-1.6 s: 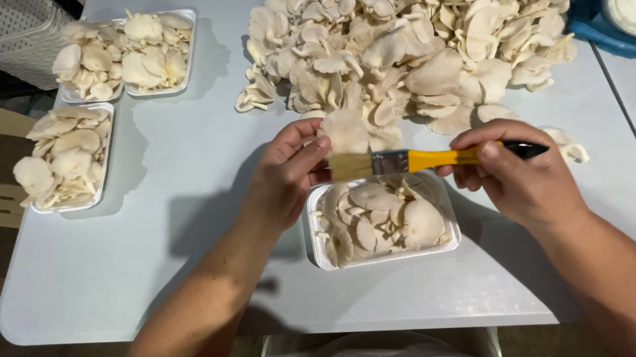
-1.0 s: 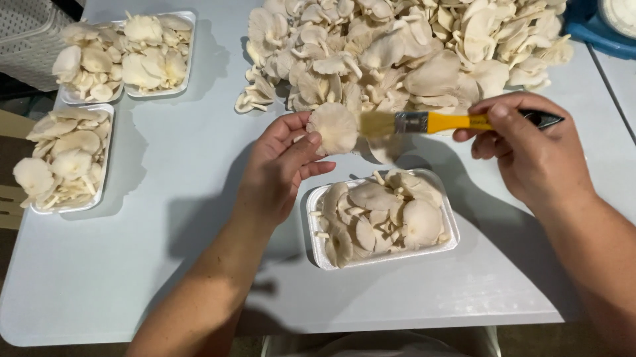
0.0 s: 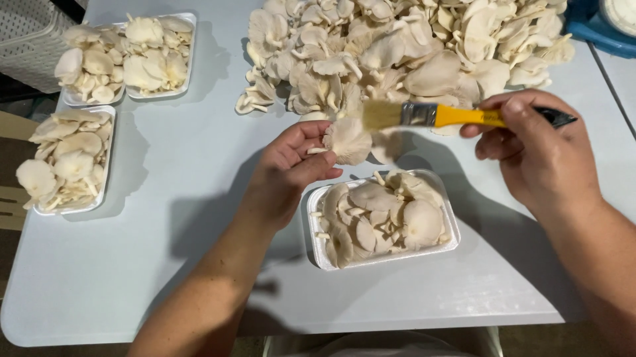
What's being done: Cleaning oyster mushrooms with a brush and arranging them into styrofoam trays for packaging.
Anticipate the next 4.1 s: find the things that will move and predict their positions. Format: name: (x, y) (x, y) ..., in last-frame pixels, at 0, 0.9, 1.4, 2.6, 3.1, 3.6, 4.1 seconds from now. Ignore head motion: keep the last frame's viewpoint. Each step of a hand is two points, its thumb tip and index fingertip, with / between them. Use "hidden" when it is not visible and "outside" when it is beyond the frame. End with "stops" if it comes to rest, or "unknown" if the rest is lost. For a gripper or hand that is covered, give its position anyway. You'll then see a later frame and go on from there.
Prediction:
yellow-handled paintbrush: (465, 116) (483, 103) (474, 110) (480, 107) (478, 107) (478, 108) (455, 121)
broad oyster mushroom: (347, 140) (387, 200) (414, 200) (411, 204) stops
left hand: (332, 157)/(334, 131) (383, 200)/(403, 182) (399, 235)/(413, 229) (325, 138)/(336, 125) (346, 136)/(344, 105) (335, 119)/(346, 108) (315, 125)/(314, 113)
right hand: (506, 102)/(485, 107) (538, 88)/(512, 100) (524, 94)/(498, 104) (524, 92)/(504, 102) (519, 95)/(499, 102) (519, 94)/(498, 102) (501, 119)/(475, 116)

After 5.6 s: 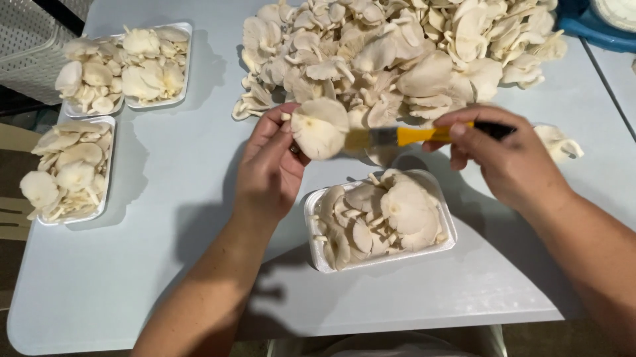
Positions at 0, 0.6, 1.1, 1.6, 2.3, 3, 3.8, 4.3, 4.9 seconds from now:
yellow-handled paintbrush: (427, 135) (434, 143) (438, 129) (428, 135) (423, 146) (460, 106) (455, 112) stops
fan-shaped oyster mushroom: (319, 128) (333, 148) (332, 132) (346, 152) (337, 123) (323, 117) (356, 202) (358, 207) (356, 199)
left hand: (288, 128)/(295, 109) (307, 149)/(306, 150) (319, 146)/(321, 127) (337, 158)/(344, 136) (310, 135)/(317, 118) (299, 130)/(299, 119) (334, 227)/(353, 205) (349, 225)/(371, 213) (316, 146)/(327, 134)
right hand: (454, 133)/(438, 128) (482, 132)/(457, 129) (483, 117)/(459, 117) (478, 131)/(452, 127) (469, 147)/(446, 137) (492, 95)/(476, 98) (486, 103)/(471, 101) stops

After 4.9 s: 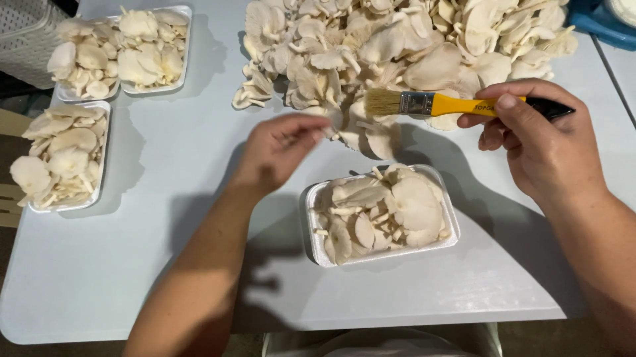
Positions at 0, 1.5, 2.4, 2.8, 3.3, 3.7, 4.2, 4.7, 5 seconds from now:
yellow-handled paintbrush: (465, 105) (463, 110) (445, 124) (427, 139) (456, 112) (439, 124) (429, 139) (439, 133) (437, 133)
thin-stemmed oyster mushroom: hidden (309, 94) (310, 119) (343, 129) (327, 121) (340, 132) stops
left hand: (320, 137)/(331, 125) (291, 120)/(320, 96) (298, 114)/(290, 99) (323, 133)/(325, 119) (309, 122)/(305, 107) (323, 132)/(320, 115) (315, 129)/(314, 115) (327, 137)/(345, 121) (320, 140)/(337, 115)
right hand: (496, 96)/(482, 96) (490, 100)/(477, 101) (480, 124)/(462, 115) (468, 139)/(445, 130) (496, 108)/(475, 102) (484, 122)/(459, 115) (466, 134)/(446, 129) (482, 127)/(458, 123) (481, 125)/(457, 122)

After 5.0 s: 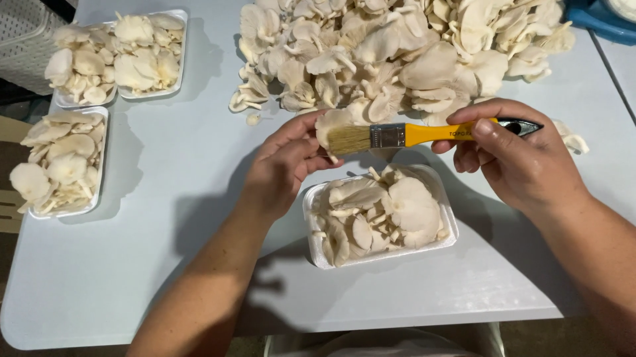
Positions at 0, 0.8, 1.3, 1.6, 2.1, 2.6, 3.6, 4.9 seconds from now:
yellow-handled paintbrush: (433, 134) (436, 122) (428, 139) (447, 115) (427, 148) (431, 142) (448, 117) (462, 103)
thin-stemmed oyster mushroom: (335, 130) (344, 144) (330, 129) (322, 128) (332, 130) (336, 128) (334, 132) (390, 227)
left hand: (316, 142)/(333, 117) (313, 124)/(342, 126) (320, 132)/(324, 136) (315, 133)/(323, 125) (326, 141)/(325, 104) (321, 133)/(340, 124) (324, 140)/(326, 131) (377, 229)/(374, 245)
right hand: (477, 125)/(453, 122) (481, 130)/(458, 117) (472, 140)/(448, 127) (478, 115)/(461, 108) (467, 146)/(444, 137) (473, 140)/(449, 131) (495, 108)/(469, 107) (507, 92)/(483, 96)

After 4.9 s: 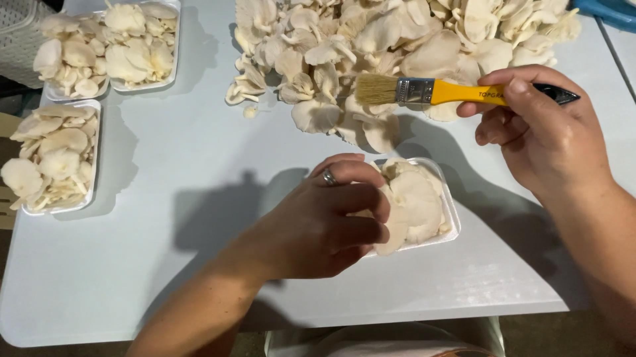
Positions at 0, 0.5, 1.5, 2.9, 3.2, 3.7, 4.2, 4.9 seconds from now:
yellow-handled paintbrush: (464, 93) (460, 96) (463, 92) (436, 120) (459, 94) (436, 119) (438, 129) (460, 95)
thin-stemmed oyster mushroom: (390, 222) (383, 222) (373, 223) stops
small round oyster mushroom: hidden hidden hidden (325, 128) (323, 113) (324, 113) (339, 128) (330, 118)
left hand: (376, 224)/(373, 240) (374, 232)/(358, 233) (290, 116)/(332, 84) (329, 148)/(330, 118) (318, 133)/(312, 104) (323, 136)/(317, 106) (331, 146)/(319, 135) (325, 144)/(322, 107)
right hand: (511, 81)/(486, 86) (505, 83)/(481, 87) (505, 82)/(483, 85) (482, 113)/(455, 109) (501, 88)/(477, 87) (475, 118)/(455, 109) (480, 124)/(454, 118) (506, 90)/(481, 88)

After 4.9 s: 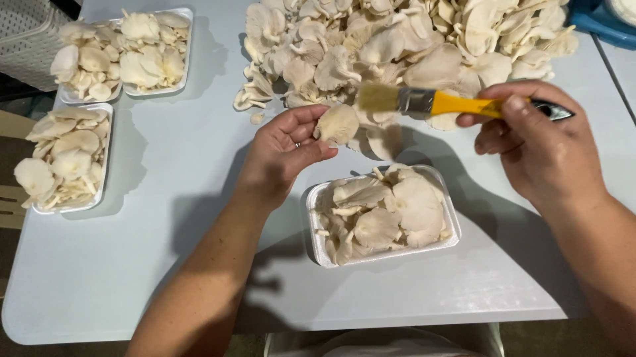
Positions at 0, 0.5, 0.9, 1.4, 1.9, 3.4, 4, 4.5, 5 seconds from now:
yellow-handled paintbrush: (463, 105) (435, 139) (467, 106) (462, 109) (461, 110) (483, 88) (482, 90) (452, 117) (422, 141)
small round oyster mushroom: (337, 125) (350, 135) (345, 153) (347, 223) stops
pale oyster mushroom: (336, 68) (336, 68) (336, 68) (336, 68) (336, 68) (336, 68) (355, 68) (308, 109) (343, 118)
left hand: (333, 150)/(330, 114) (336, 161)/(346, 125) (327, 178)/(338, 143) (343, 225)/(353, 229) (331, 256)/(349, 241) (311, 135)/(314, 115) (359, 97)/(366, 78) (287, 126)/(271, 95) (321, 152)/(317, 144)
right hand: (508, 101)/(484, 99) (482, 134)/(456, 128) (518, 99)/(490, 96) (509, 101)/(483, 99) (505, 102)/(481, 101) (524, 83)/(503, 83) (512, 85)/(497, 86) (497, 117)/(472, 109) (473, 136)/(443, 131)

